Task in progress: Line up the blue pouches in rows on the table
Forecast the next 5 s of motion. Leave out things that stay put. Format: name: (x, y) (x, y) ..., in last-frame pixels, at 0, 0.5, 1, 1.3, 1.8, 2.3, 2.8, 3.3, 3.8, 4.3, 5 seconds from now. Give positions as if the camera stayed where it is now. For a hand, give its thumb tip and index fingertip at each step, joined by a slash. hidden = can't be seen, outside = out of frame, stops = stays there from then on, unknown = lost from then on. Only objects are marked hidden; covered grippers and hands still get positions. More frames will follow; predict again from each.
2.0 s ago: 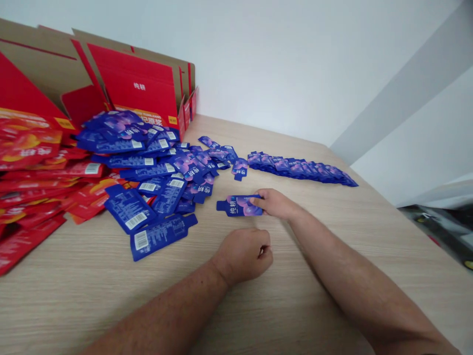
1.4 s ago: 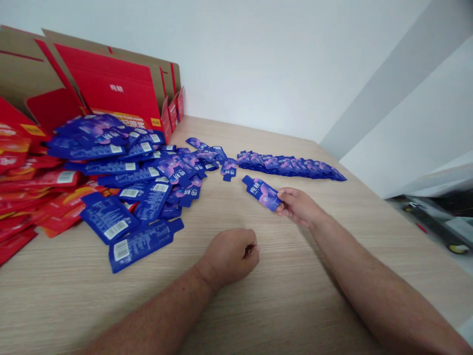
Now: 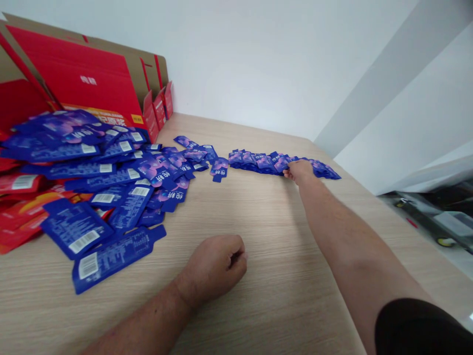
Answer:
blue pouch: (220, 169) (220, 169) (220, 169) (220, 169) (217, 170) (218, 186) (246, 219) (246, 222) (242, 229) (232, 208) (207, 161)
left hand: (239, 257)/(237, 264) (240, 257)/(237, 263) (244, 257)/(242, 263) (243, 251)/(242, 256) (245, 251)/(242, 257) (244, 251)/(242, 257) (242, 247)/(239, 254) (239, 244)/(239, 248) (236, 236)/(236, 236) (222, 216)/(217, 220) (198, 168)/(195, 172)
right hand: (285, 164)/(287, 163) (288, 162)/(292, 165) (233, 196)/(233, 192) (218, 191)/(218, 182) (211, 193)/(213, 187) (222, 214)/(218, 208) (260, 217)/(263, 214) (246, 237)/(241, 219) (250, 232)/(241, 221) (241, 225)/(241, 219) (267, 220)/(262, 218)

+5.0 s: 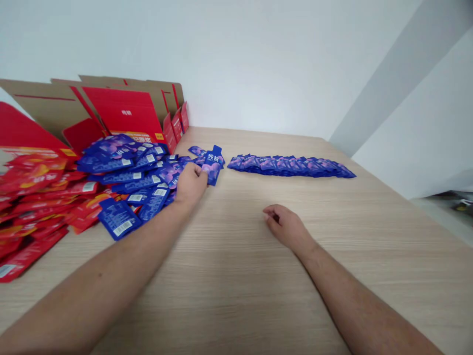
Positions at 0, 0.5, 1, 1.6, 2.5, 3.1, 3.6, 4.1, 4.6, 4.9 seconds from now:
blue pouch: (212, 166) (225, 157) (227, 161) (233, 162) stops
left hand: (204, 172)/(201, 175) (223, 158)/(221, 160) (231, 163)/(225, 161) (240, 164)/(235, 159) (241, 160)/(236, 161) (237, 165)/(235, 162) (236, 169)/(234, 162) (233, 169)/(233, 160) (212, 208)/(217, 204) (218, 244)/(223, 243)

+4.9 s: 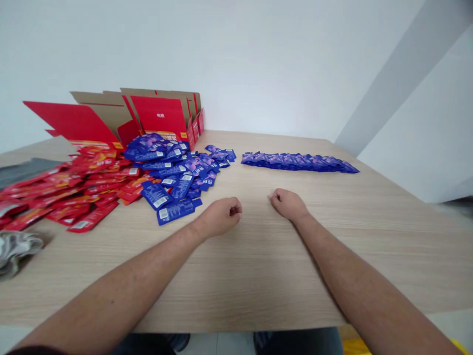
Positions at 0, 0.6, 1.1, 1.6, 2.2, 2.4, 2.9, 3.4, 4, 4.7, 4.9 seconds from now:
blue pouch: (177, 210) (177, 210) (177, 210) (177, 210) (177, 210) (177, 210) (181, 211) (199, 243) (257, 248) (252, 246) (252, 246)
blue pouch: (155, 195) (155, 195) (155, 195) (155, 195) (155, 195) (155, 195) (153, 195) (173, 221) (242, 214) stops
blue pouch: (183, 186) (183, 186) (183, 186) (183, 186) (183, 186) (183, 186) (183, 186) (182, 198) (176, 211) (184, 206) (196, 218)
left hand: (235, 216)/(239, 215) (233, 226)/(236, 227) (234, 224)/(235, 227) (233, 224)/(235, 227) (236, 226)/(238, 227) (230, 214)/(231, 216) (179, 199)/(172, 190) (193, 232)/(190, 220) (248, 227)/(248, 214) (174, 219)/(182, 206) (178, 217)/(185, 215)
right hand: (271, 196)/(274, 202) (271, 193)/(274, 200) (271, 192)/(273, 199) (271, 192)/(272, 199) (273, 194)/(273, 198) (275, 195)/(274, 198) (274, 195)/(274, 198) (272, 194)/(273, 197) (272, 194)/(272, 197) (270, 194)/(268, 197) (266, 196)/(264, 197)

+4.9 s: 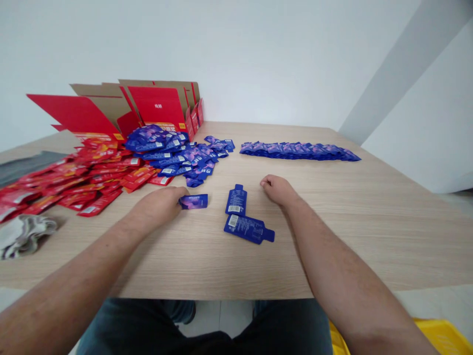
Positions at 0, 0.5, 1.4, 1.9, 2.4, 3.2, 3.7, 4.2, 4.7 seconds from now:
blue pouch: (247, 229) (247, 229) (247, 229) (248, 230) (248, 223) (256, 184) (237, 190) stops
blue pouch: (236, 201) (236, 201) (227, 195) (216, 196) stops
blue pouch: (193, 202) (198, 217) stops
left hand: (177, 202)/(184, 201) (207, 200)/(219, 198) (225, 197)/(226, 187) (207, 192)/(206, 185) (211, 194)/(210, 188) (205, 195)/(201, 188) (229, 202)/(229, 191) (230, 205)/(230, 194) (232, 207)/(230, 193)
right hand: (263, 183)/(261, 185) (254, 189)/(251, 189) (233, 198)/(226, 192) (246, 235)/(245, 216) (247, 224)/(244, 224) (263, 180)/(260, 180) (248, 189)/(240, 190) (243, 185)/(240, 184) (237, 193)/(239, 196)

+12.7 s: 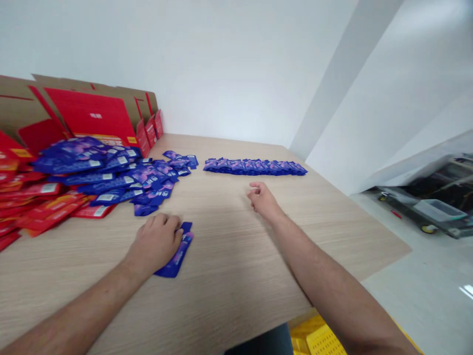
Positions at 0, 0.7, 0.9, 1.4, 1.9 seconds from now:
blue pouch: (175, 252) (179, 241) (183, 239) (206, 215) (207, 187)
left hand: (180, 228)/(179, 226) (177, 215)/(181, 217) (177, 217)/(181, 218) (177, 219)/(181, 219) (179, 221)/(182, 220)
right hand: (247, 192)/(246, 184) (164, 275)/(173, 240) (174, 261)/(175, 238) (204, 227)/(198, 216) (205, 195)/(202, 187)

